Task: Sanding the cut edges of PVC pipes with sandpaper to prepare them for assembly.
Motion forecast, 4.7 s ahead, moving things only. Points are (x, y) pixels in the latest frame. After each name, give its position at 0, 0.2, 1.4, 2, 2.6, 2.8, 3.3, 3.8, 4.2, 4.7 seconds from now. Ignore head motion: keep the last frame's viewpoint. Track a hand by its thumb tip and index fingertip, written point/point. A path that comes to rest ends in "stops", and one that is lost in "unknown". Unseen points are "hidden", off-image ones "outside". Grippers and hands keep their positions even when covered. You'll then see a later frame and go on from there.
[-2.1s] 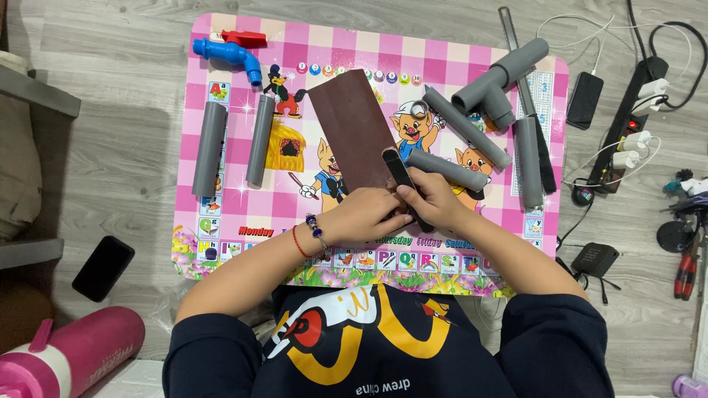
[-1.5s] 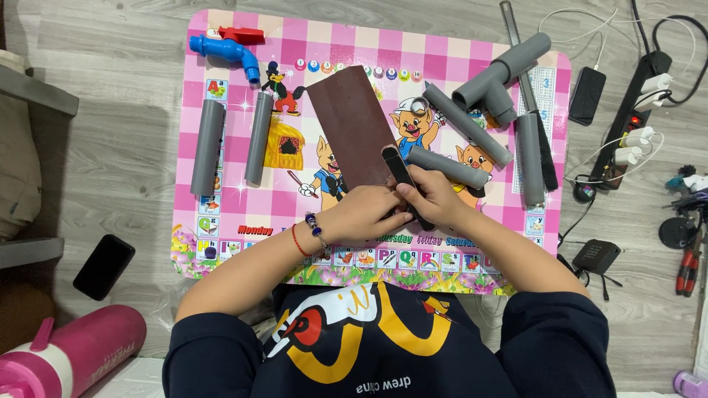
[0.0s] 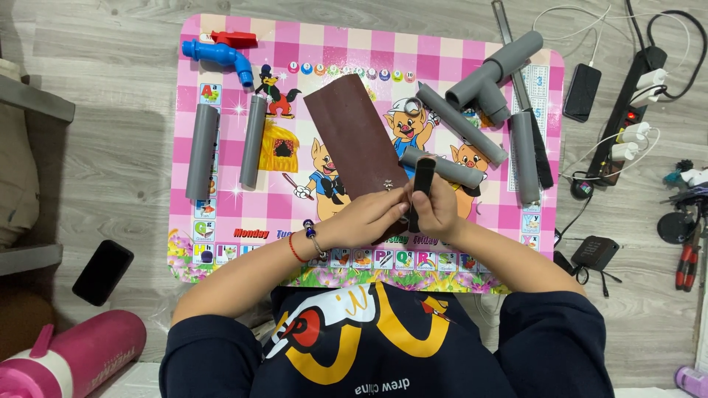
black sanding file stick: (420, 195) (432, 179) (424, 182) (415, 193) (422, 187) (425, 183) (415, 196) (406, 201) (415, 193) (413, 201)
left hand: (405, 205)/(403, 212) (405, 206)/(404, 217) (397, 192)/(395, 203) stops
right hand: (414, 191)/(403, 190) (430, 176)/(415, 181) (416, 184)/(421, 174) (396, 197)/(406, 179) (409, 189)/(419, 173) (412, 185)/(418, 169) (399, 199)/(407, 186) (397, 203)/(401, 195) (401, 196)/(406, 184) (400, 208)/(405, 203)

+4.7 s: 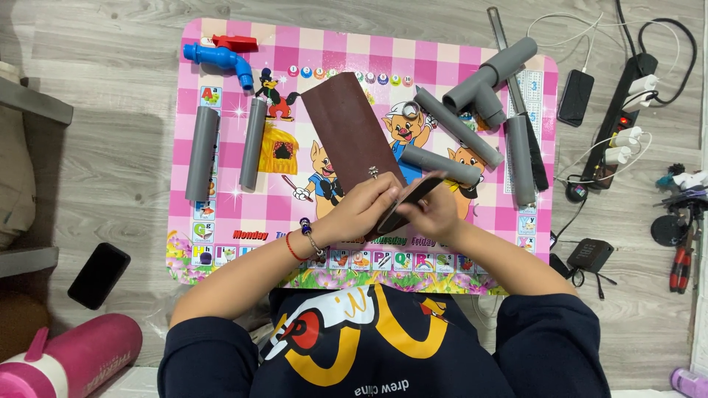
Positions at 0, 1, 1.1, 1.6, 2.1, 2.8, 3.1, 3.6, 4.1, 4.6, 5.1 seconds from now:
black sanding file stick: (410, 201) (455, 154) (448, 158) (432, 160) (408, 183) (392, 185) (393, 184) (403, 172) (397, 188) (408, 195) (407, 208)
small gray PVC pipe ring: hidden (394, 182) (394, 180) (401, 183) (387, 172) (377, 170) (379, 170) (390, 168) (381, 159) (384, 146) (383, 159)
left hand: (395, 188)/(391, 206) (387, 174)/(386, 190) (386, 171)/(387, 189) (385, 178)/(391, 184) (379, 166)/(389, 171) (373, 160)/(381, 163) (371, 159)/(381, 164) (377, 165)/(383, 172) (375, 153)/(381, 162) (370, 140)/(375, 147) (382, 156)/(388, 145)
right hand: (398, 208)/(403, 204) (453, 152)/(463, 142) (444, 150)/(457, 141) (431, 155)/(429, 148) (401, 192)/(393, 169) (386, 200)/(379, 176) (386, 197)/(380, 174) (391, 188)/(390, 154) (382, 199)/(380, 171) (391, 176)/(389, 165) (390, 184)/(384, 181)

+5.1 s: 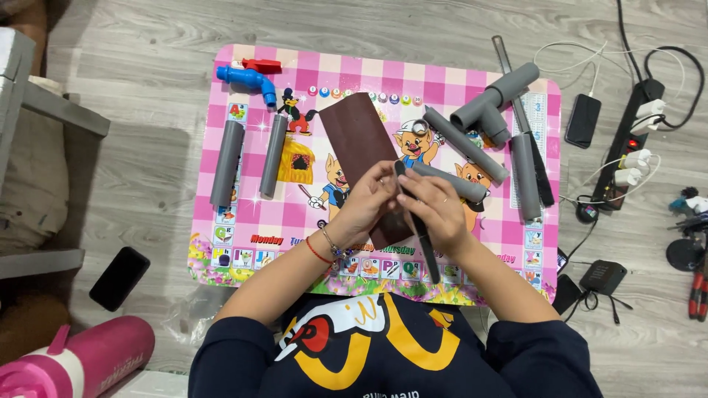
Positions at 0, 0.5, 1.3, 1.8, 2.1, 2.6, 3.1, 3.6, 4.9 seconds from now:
black sanding file stick: (417, 221) (422, 220) (421, 217) (421, 219) (422, 220) (423, 218) (423, 222) (421, 223) (438, 212)
left hand: (396, 176)/(401, 167) (390, 171)/(393, 161) (397, 179)/(401, 173) (392, 173)/(397, 165) (392, 171)/(396, 162) (397, 179)/(399, 170) (394, 174)/(392, 163) (398, 179)/(395, 168) (409, 188)/(402, 175)
right hand: (401, 199)/(396, 196) (404, 197)/(401, 193) (404, 198)/(405, 191) (403, 199)/(407, 192) (407, 201)/(411, 195) (406, 196)/(411, 188) (406, 199)/(412, 188) (402, 204)/(406, 196) (418, 191)/(425, 174)

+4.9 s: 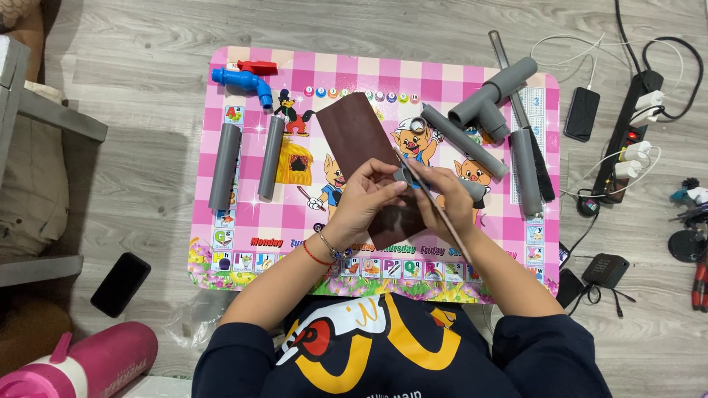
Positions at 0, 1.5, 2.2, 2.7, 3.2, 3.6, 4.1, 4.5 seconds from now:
right hand: (412, 187)/(419, 169) (421, 201)/(423, 193) (420, 197)/(417, 185) (418, 206)/(418, 193) (417, 210)/(414, 197) (420, 207)/(418, 192) stops

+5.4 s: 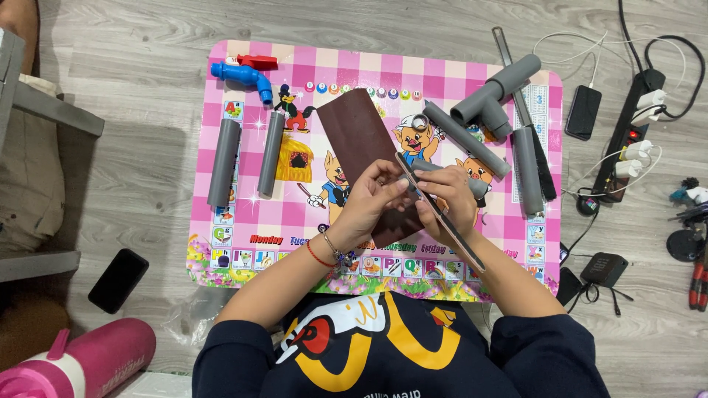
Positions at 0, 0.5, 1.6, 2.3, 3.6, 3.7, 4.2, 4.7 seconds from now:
black sanding file stick: (440, 212) (434, 213) (433, 214) (436, 210) (433, 211) (431, 215) (429, 199) (427, 204)
small gray PVC pipe ring: (412, 188) (409, 186) (408, 185) (412, 185) (401, 177) (397, 175) (408, 182) (398, 171)
left hand: (404, 181)/(400, 172) (402, 180)/(398, 173) (405, 179)/(401, 176) (406, 183)/(402, 175) (394, 170)/(391, 164) (390, 168)/(389, 162) (402, 179)/(399, 172) (390, 167)/(390, 159)
right hand: (418, 200)/(418, 184) (415, 198)/(416, 183) (412, 198)/(413, 184) (415, 190)/(416, 181) (415, 204)/(416, 188) (412, 207)/(413, 191) (415, 193)/(411, 171) (411, 207)/(409, 174)

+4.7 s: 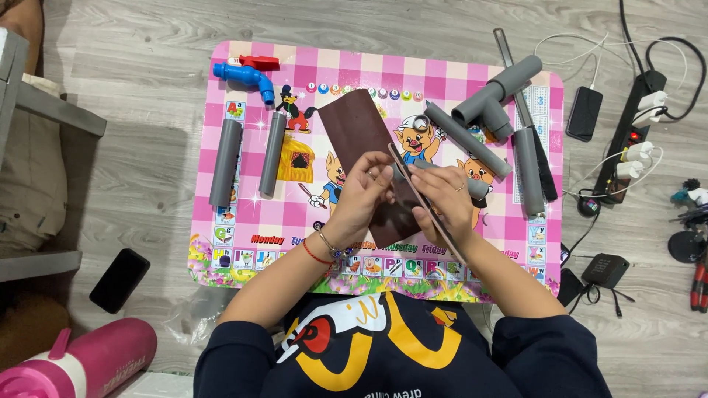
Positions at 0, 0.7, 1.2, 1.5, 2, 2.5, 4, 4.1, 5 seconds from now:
small gray PVC pipe ring: (398, 172) (407, 185) (407, 187) (410, 188) stops
left hand: (390, 168)/(389, 161) (398, 177)/(395, 168) (399, 180)/(399, 169) (402, 182)/(403, 173) (408, 188)/(409, 179) (402, 182)/(404, 175) (404, 180)/(404, 182) (405, 182)/(403, 181) (407, 182)/(401, 169)

